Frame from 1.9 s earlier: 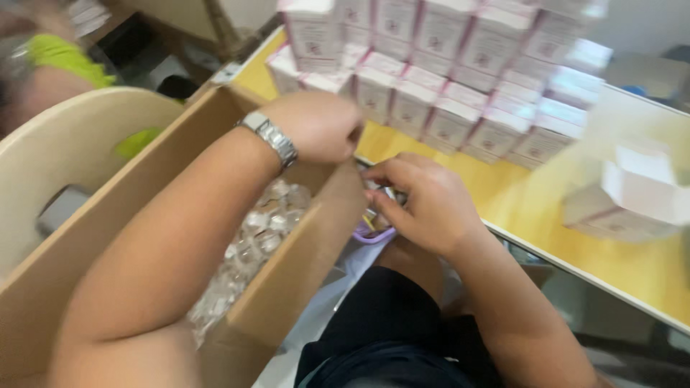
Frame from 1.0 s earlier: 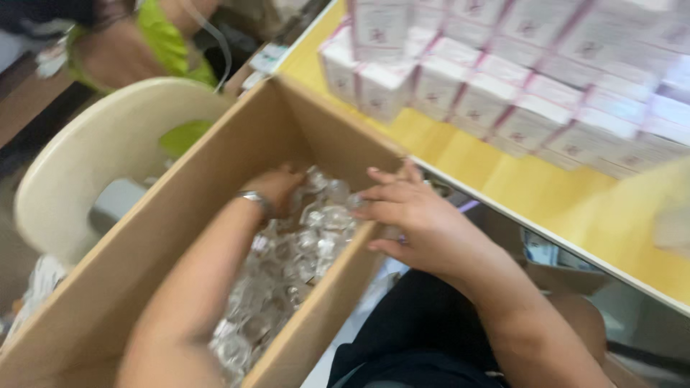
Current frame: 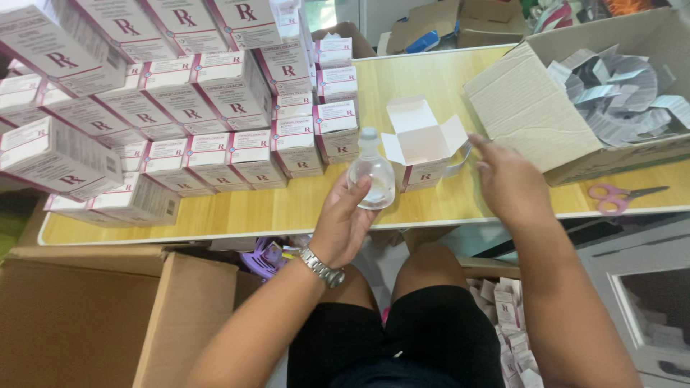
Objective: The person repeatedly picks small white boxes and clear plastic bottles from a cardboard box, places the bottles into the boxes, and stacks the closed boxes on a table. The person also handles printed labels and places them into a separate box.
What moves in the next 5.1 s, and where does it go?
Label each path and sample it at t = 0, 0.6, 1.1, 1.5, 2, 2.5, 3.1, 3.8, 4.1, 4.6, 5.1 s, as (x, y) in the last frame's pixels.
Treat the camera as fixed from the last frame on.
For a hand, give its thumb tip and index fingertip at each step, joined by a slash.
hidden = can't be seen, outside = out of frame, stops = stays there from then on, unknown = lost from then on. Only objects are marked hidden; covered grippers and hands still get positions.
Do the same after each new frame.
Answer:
clear plastic bottle: (371, 176) (385, 224) (378, 229) (396, 224) (427, 209) (465, 143) (437, 144) (427, 138) (428, 141) (436, 144) (430, 142)
printed paper leaflet: (459, 160) (408, 227) (393, 231) (381, 210) (402, 216) (433, 142) (419, 153) hidden hidden hidden hidden
left hand: (362, 177)/(374, 164) (388, 232)/(394, 204) (374, 248)/(372, 198) (394, 238)/(373, 185) (422, 237)/(415, 188) (428, 192)/(379, 149) (434, 178)/(411, 142) (424, 177)/(388, 118) (424, 173)/(401, 117) (431, 178)/(412, 122) (426, 174)/(412, 127)
right hand: (477, 168)/(473, 139) (422, 239)/(416, 218) (394, 256)/(401, 199) (388, 259)/(390, 198) (414, 254)/(429, 179) (436, 169)/(463, 122) (432, 168)/(435, 129) (407, 139)/(435, 124) (425, 144)/(435, 133) (486, 131)/(484, 121) (457, 112)/(459, 96)

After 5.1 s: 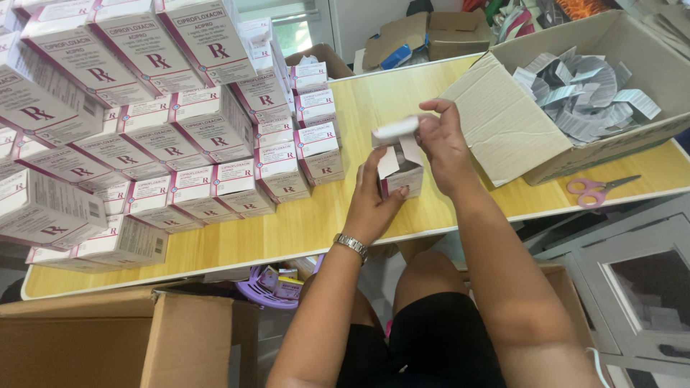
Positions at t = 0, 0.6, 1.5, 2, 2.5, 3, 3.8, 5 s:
white and pink medicine box: (400, 168) (403, 171) (269, 104) (261, 115) stops
printed paper leaflet: hidden hidden hidden hidden hidden (558, 75) (403, 170) (416, 171)
left hand: (405, 192)/(384, 149) (403, 193)/(387, 152) (403, 196)/(398, 179) (406, 203)/(399, 191) (400, 209)/(396, 196) (400, 208)/(396, 196) (389, 191)/(380, 164) (423, 214)/(411, 158)
right hand: (423, 131)/(423, 115) (403, 178)/(404, 171) (263, 121)/(268, 92) (318, 148)/(318, 105) (540, 101)/(543, 89) (565, 73)/(575, 67) (429, 185)/(423, 172) (516, 331)/(519, 327)

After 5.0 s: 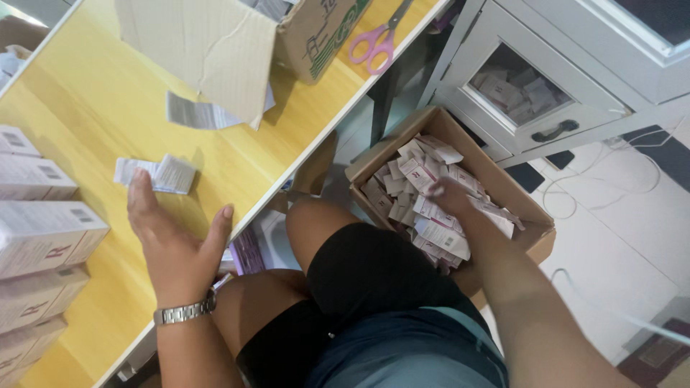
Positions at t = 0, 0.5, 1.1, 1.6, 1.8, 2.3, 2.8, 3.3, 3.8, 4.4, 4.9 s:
white and pink medicine box: hidden hidden (380, 90) (118, 258) (123, 265) (108, 308) (114, 267) (103, 295) (114, 323) (147, 296) (128, 248)
left hand: (229, 212)/(142, 175) (230, 209)/(145, 173) (214, 228)/(85, 206) (127, 298)/(13, 257) (115, 308)/(114, 227) outside/(72, 264) (152, 270)/(45, 268) (134, 306)/(57, 296) (127, 332)/outside (73, 313)/(117, 255) (113, 329)/(50, 324)
right hand: (427, 198)/(428, 191) (431, 197)/(427, 196) (349, 193)/(359, 182) (212, 272)/(194, 269) (206, 273)/(198, 270) (222, 286)/(207, 279) (141, 295)/(104, 232) (114, 291)/(83, 273) (54, 298)/(27, 282) (190, 301)/(59, 288) (159, 285)/(120, 221)

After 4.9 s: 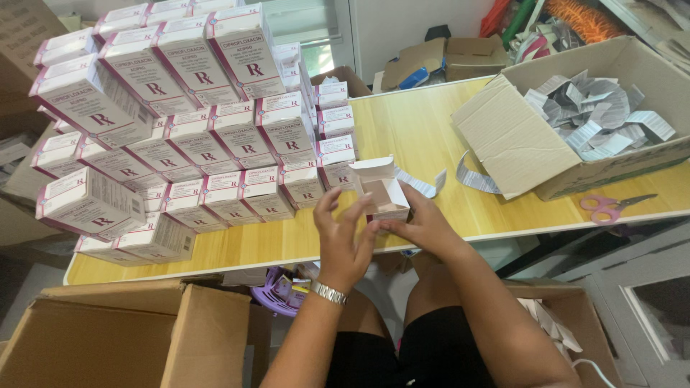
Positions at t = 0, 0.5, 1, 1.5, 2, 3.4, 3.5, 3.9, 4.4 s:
clear plastic bottle: hidden hidden hidden hidden hidden hidden outside (201, 320) (391, 239)
left hand: (376, 223)/(364, 197) (386, 217)/(368, 192) (389, 222)/(356, 199) (389, 239)/(347, 196) (315, 244)/(307, 222) outside (172, 386)/(164, 381) (170, 284)/(205, 274) (359, 232)/(341, 200)
right hand: (382, 226)/(391, 183) (392, 234)/(375, 207) (398, 219)/(418, 179) (396, 221)/(432, 179) (326, 232)/(313, 228) outside/(177, 387) outside (226, 363)/(206, 293) (385, 251)/(394, 215)

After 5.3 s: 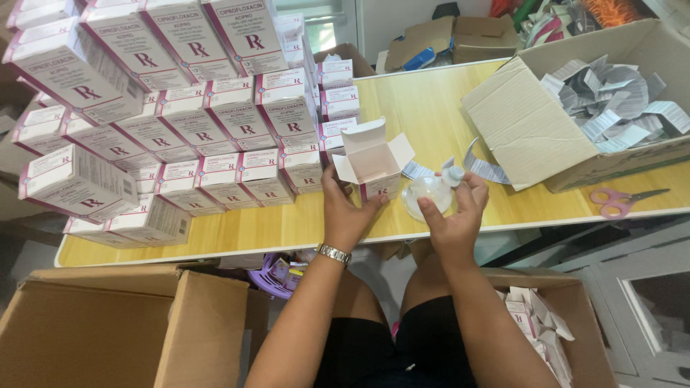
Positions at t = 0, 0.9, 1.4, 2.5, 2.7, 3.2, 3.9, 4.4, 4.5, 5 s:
clear plastic bottle: (431, 194) (449, 252) (393, 272) (360, 229) (374, 236) (380, 156) (375, 154) (375, 167) (375, 167) (383, 167)
printed paper leaflet: (423, 170) (407, 229) (377, 231) (359, 250) (366, 256) (366, 167) (364, 168) hidden hidden hidden
left hand: (385, 198)/(335, 162) (394, 241)/(416, 226) (368, 232)/(366, 195) (369, 259)/(340, 212) (382, 264)/(347, 217) (379, 191)/(331, 158) (381, 198)/(353, 165) (382, 200)/(340, 156) (380, 200)/(341, 153) (382, 198)/(359, 159)
right hand: (421, 201)/(442, 182) (479, 260)/(438, 218) (413, 282)/(386, 246) (393, 257)/(392, 197) (369, 270)/(376, 213) (368, 171)/(396, 133) (361, 173)/(386, 138) (368, 177)/(386, 147) (370, 178)/(379, 156) (399, 150)/(399, 134)

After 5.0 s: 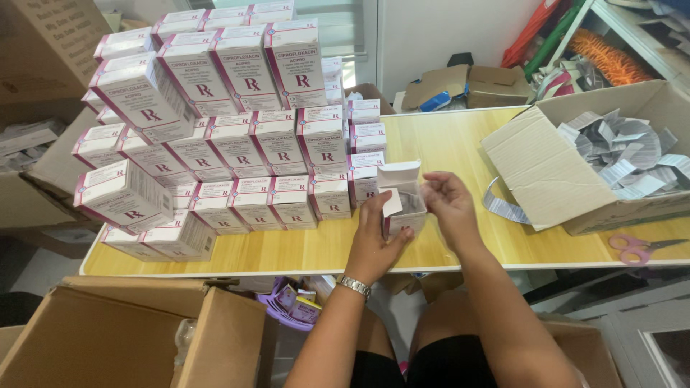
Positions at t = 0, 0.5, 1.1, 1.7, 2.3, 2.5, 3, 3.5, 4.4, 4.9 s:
white and pink medicine box: (402, 205) (400, 207) (402, 209) (434, 115) (368, 104) (368, 104) (368, 104) (368, 104) hidden hidden
printed paper leaflet: (503, 207) (503, 207) (503, 207) (503, 207) (503, 207) (503, 207) (459, 203) (420, 216) stops
left hand: (406, 229)/(387, 192) (403, 229)/(371, 183) (399, 226)/(386, 192) (401, 231)/(391, 207) (398, 234)/(393, 216) (395, 233)/(391, 216) (397, 230)/(392, 212) (399, 226)/(396, 214) (531, 365)/(531, 362) (524, 361)/(526, 357)
right hand: (423, 186)/(423, 172) (403, 219)/(395, 206) (397, 224)/(395, 210) (435, 132)/(447, 116) (375, 124)/(401, 75) (424, 186)/(433, 150) (435, 238)/(438, 213) (541, 306)/(539, 293) outside outside/(535, 382)

